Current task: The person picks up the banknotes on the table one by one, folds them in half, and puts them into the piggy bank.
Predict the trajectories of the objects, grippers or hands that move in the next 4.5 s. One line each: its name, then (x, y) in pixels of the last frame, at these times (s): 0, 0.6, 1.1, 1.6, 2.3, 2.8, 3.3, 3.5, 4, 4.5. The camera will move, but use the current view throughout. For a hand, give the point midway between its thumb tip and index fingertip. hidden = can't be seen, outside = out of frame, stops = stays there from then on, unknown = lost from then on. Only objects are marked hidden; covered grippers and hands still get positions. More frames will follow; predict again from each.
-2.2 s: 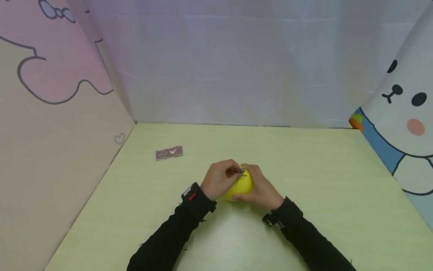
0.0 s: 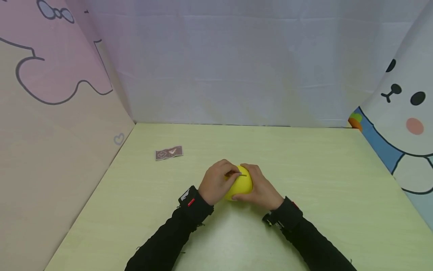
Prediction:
left hand: (239, 175) (238, 177) (239, 177) (240, 177) (238, 175) (210, 150) (178, 137) (170, 135) (157, 134) (156, 142)

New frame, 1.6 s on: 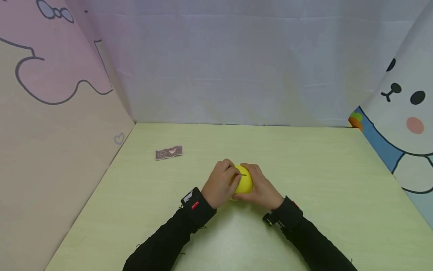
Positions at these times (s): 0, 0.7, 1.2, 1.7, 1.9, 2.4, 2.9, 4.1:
left hand: (240, 176) (239, 175) (210, 149) (179, 137) (170, 135) (157, 133) (156, 142) (155, 155)

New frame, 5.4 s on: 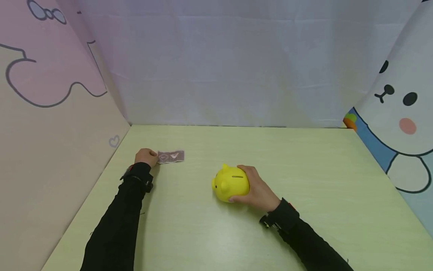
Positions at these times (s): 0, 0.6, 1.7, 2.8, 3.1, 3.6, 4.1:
pinkish-brown banknote: (170, 157) (175, 153) (202, 146) (234, 151) stops
left hand: (156, 158) (160, 153) (187, 149) (214, 151) stops
right hand: (233, 184) (233, 184) (238, 172) (248, 151) stops

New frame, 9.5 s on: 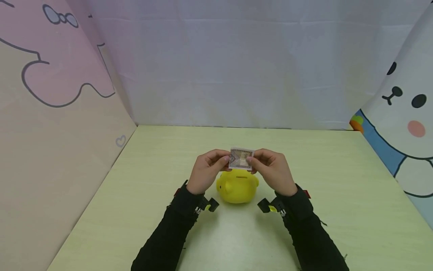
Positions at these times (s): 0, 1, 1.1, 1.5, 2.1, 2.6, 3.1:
left hand: (230, 157) (234, 161) (235, 162) stops

